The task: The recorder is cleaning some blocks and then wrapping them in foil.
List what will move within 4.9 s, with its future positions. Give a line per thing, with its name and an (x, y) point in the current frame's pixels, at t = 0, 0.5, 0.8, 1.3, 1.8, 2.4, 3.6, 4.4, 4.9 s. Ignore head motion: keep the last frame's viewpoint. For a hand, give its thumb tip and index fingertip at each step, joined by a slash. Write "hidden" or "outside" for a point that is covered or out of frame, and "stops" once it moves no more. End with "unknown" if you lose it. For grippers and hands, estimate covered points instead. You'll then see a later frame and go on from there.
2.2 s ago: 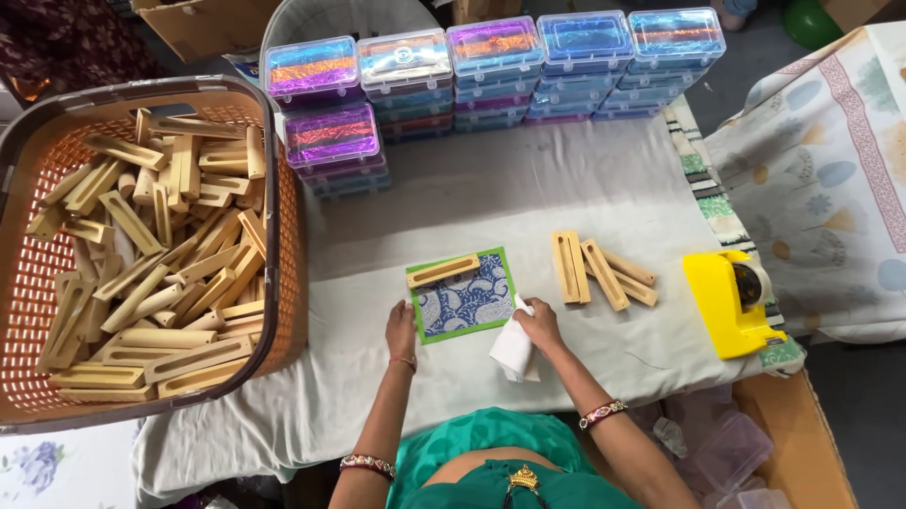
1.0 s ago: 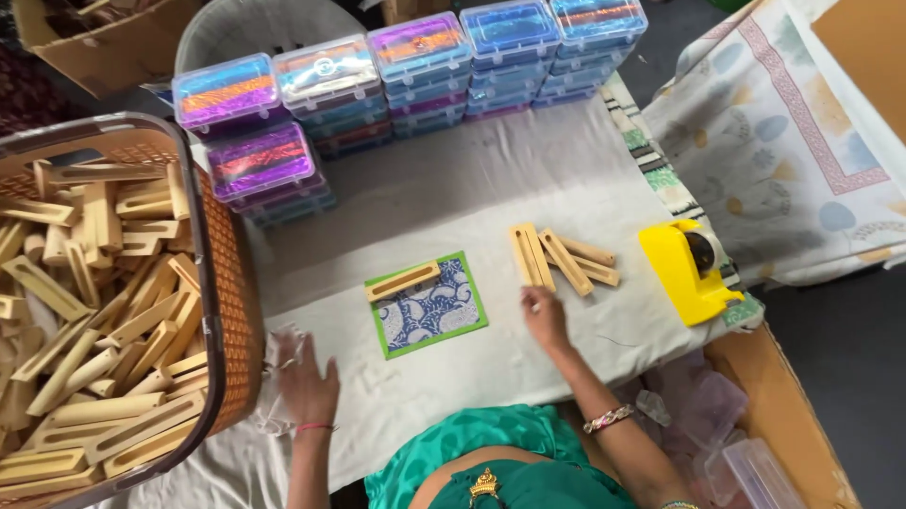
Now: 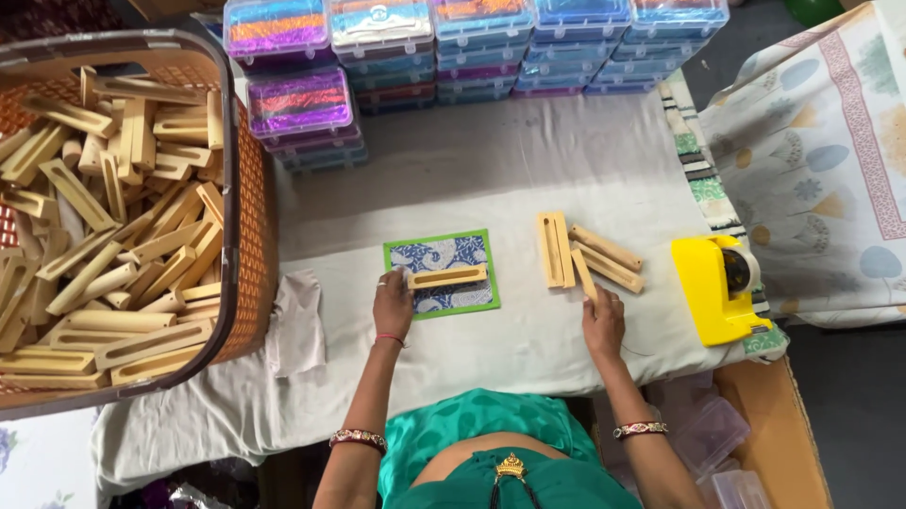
slotted wooden block: (447, 277) (441, 276) (443, 282) (443, 282) (443, 282) (439, 256) (442, 256) (437, 252) (435, 235)
slotted wooden block: (585, 276) (482, 273) (444, 274) (442, 275) (443, 274) (438, 249) (440, 248) (437, 245) (434, 227)
left hand: (410, 291)/(402, 268) (403, 298)/(396, 279) (402, 299)/(400, 279) (401, 299)/(401, 279) (401, 299)/(400, 279) (395, 300)/(396, 279) stops
right hand: (584, 300)/(596, 283) (499, 289)/(500, 266) (466, 285)/(456, 259) (457, 286)/(447, 266) (457, 286)/(447, 267) (447, 261)/(437, 242) (469, 263)/(463, 232) (454, 257)/(443, 232) (492, 285)/(503, 251)

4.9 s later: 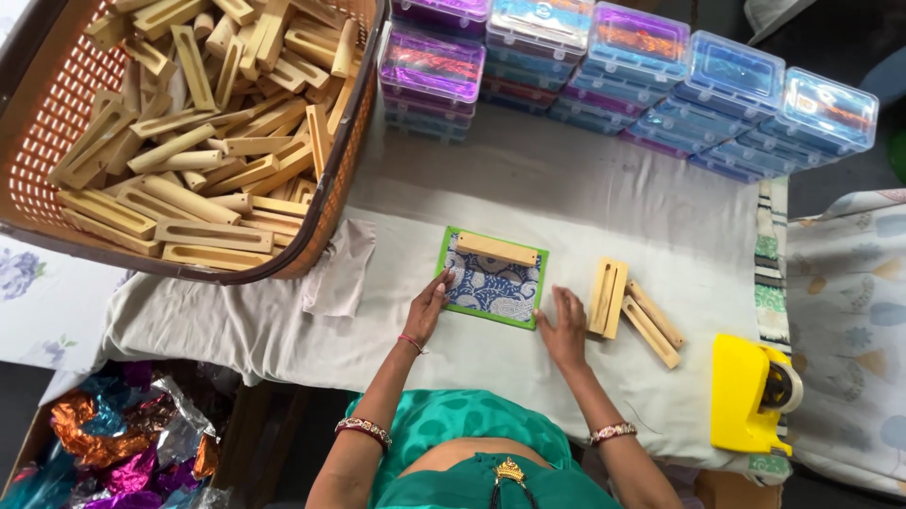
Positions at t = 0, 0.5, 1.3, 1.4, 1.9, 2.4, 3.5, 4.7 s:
silver and copper foil sheet: hidden hidden (153, 388) (153, 388) (155, 384) (139, 413) (164, 389) (268, 320)
left hand: (441, 285)/(447, 269) (422, 346)/(420, 321) (201, 386)/(165, 387) (189, 389)/(138, 404) (150, 407)/(148, 408) (139, 431)/(140, 426) (166, 451)/(149, 441) (231, 335)/(242, 337)
right hand: (535, 311)/(558, 283) (542, 308)/(551, 291) (529, 300)/(536, 286) (529, 303)/(535, 288) (520, 320)/(527, 306) (222, 378)/(221, 357) (189, 362)/(186, 360) (291, 335)/(280, 333)

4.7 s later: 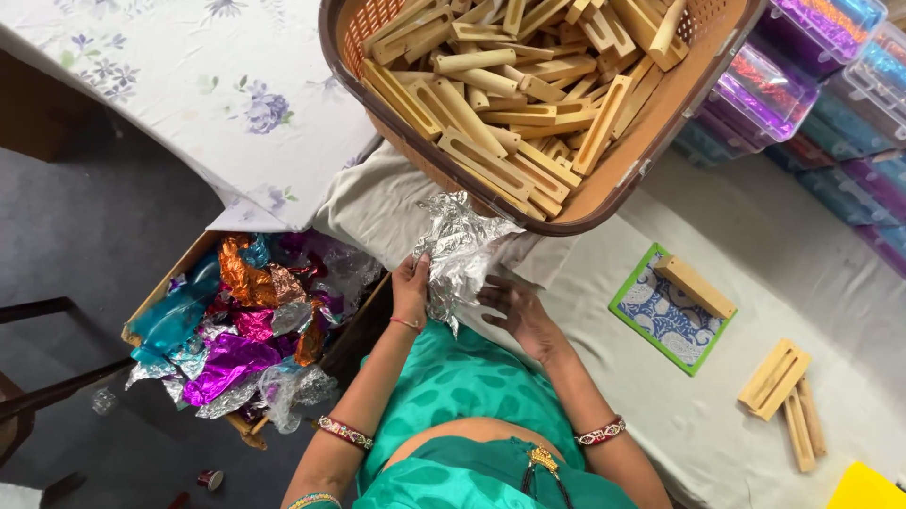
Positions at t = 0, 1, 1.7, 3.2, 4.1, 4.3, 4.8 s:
silver and copper foil sheet: (462, 257) (386, 282) (570, 303) (659, 342) (657, 338) stops
left hand: (426, 256)/(432, 262) (413, 278)/(436, 266) (521, 293)/(522, 289) (644, 382)/(664, 318) (640, 380)/(657, 313) (642, 381)/(648, 307) (639, 379)/(646, 306)
right hand: (521, 293)/(488, 280) (429, 322)/(426, 312) (633, 321)/(633, 317) (711, 359)/(706, 359) (663, 368)/(672, 344) (684, 352)/(697, 330) (691, 352)/(718, 338)

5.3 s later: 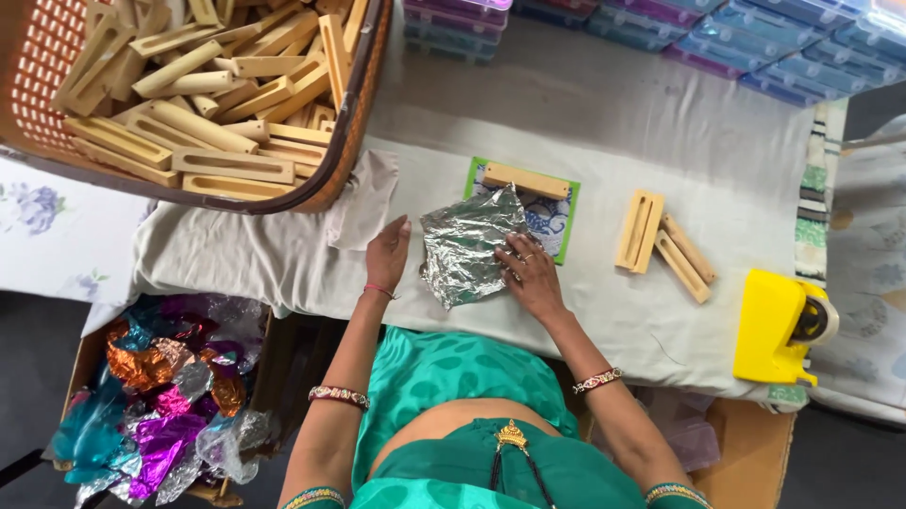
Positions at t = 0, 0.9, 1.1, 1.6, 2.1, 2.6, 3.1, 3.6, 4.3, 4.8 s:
slotted wooden block: (525, 188) (525, 188) (525, 188) (525, 188) (512, 191) (529, 187) (481, 209) (542, 171) (560, 172) (560, 172)
slotted wooden block: (527, 180) (527, 180) (527, 180) (527, 180) (515, 182) (533, 180) (484, 199) (546, 164) (563, 163) (563, 163)
silver and copper foil sheet: (471, 246) (475, 247) (478, 248) (484, 252) (475, 267) (486, 246) (485, 240) (466, 215) (465, 239) (470, 243)
left hand: (412, 227)/(412, 220) (432, 233)/(424, 226) (422, 230)/(420, 223) (434, 231)/(432, 205) (439, 243)/(432, 243) (447, 225)/(442, 224) (448, 224)/(442, 222) (438, 228)/(434, 226) (432, 210)/(439, 207) (436, 220)/(439, 210)
right hand: (502, 273)/(496, 249) (508, 206)/(524, 183) (513, 201)/(518, 191) (513, 204)/(508, 196) (523, 198)/(528, 164) (537, 202)/(549, 173) (498, 215)/(496, 190) (557, 182)/(559, 155) (485, 217)/(486, 180) (482, 188)/(478, 178)

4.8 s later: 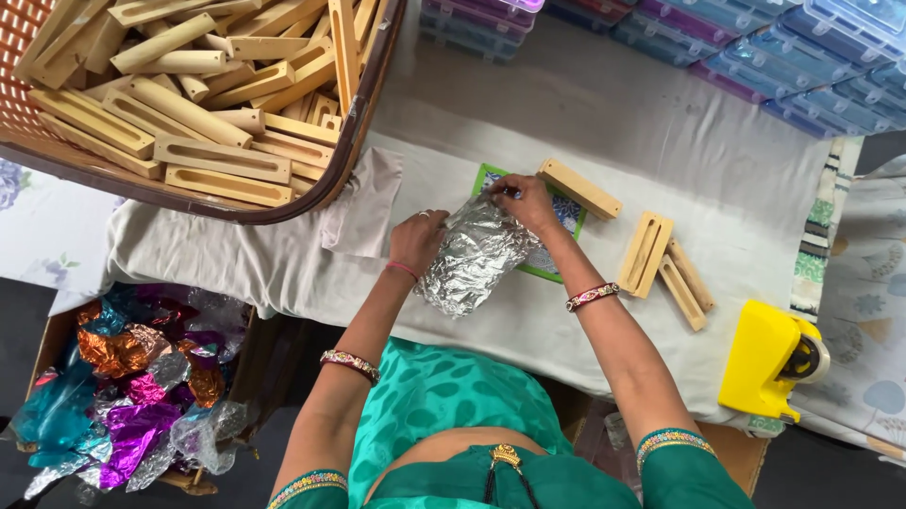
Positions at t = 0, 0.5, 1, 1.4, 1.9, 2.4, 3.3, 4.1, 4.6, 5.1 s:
silver and copper foil sheet: (474, 254) (472, 251) (471, 248) (467, 240) (465, 241) (467, 245) (459, 246) (446, 252) (447, 248) (461, 238)
left hand: (442, 228)/(445, 218) (421, 234)/(427, 228) (412, 251)/(427, 231) (409, 254)/(424, 227) (413, 241)/(420, 229) (470, 256)/(466, 218) (463, 268)/(442, 216) (417, 273)/(396, 227) (417, 290)/(414, 256) (466, 250)/(464, 215)
right hand: (493, 199)/(489, 188) (512, 193)/(498, 190) (512, 189)/(500, 185) (489, 197)/(499, 172) (488, 190)/(505, 171) (486, 190)/(505, 172) (463, 221)/(484, 185) (449, 232)/(475, 189) (450, 231)/(475, 189) (457, 232)/(474, 193)

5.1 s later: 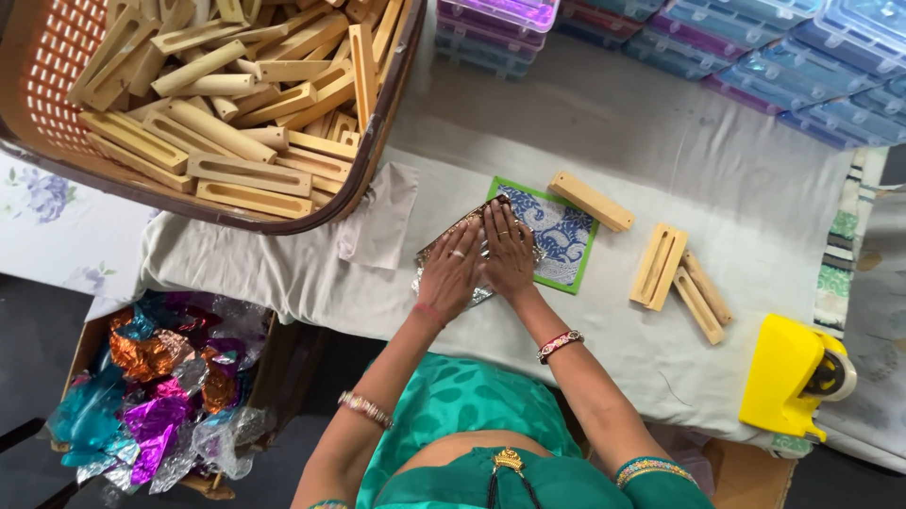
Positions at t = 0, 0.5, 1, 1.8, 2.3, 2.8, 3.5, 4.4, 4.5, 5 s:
slotted wooden block: (587, 208) (587, 208) (580, 204) (550, 204) (503, 228) (509, 234) (547, 218) (500, 227) (491, 218) (501, 236)
slotted wooden block: (592, 199) (592, 199) (585, 197) (555, 198) (509, 224) (517, 229) (553, 214) (506, 221) (497, 213) (507, 231)
left hand: (481, 263)/(478, 229) (475, 278)/(464, 231) (477, 278)/(467, 230) (479, 274)/(466, 228) (479, 274)/(464, 228) (479, 273)/(464, 227) (479, 272)/(463, 225) (481, 277)/(460, 217) (479, 275)/(467, 218) (480, 275)/(457, 219)
right hand: (471, 245)/(488, 207) (492, 237)/(510, 202) (588, 213)/(602, 182) (551, 219)/(568, 196) (510, 243)/(525, 219) (566, 214)/(575, 206) (550, 240)/(566, 214) (511, 250)/(525, 225) (503, 239)/(516, 211) (513, 258)/(526, 233)

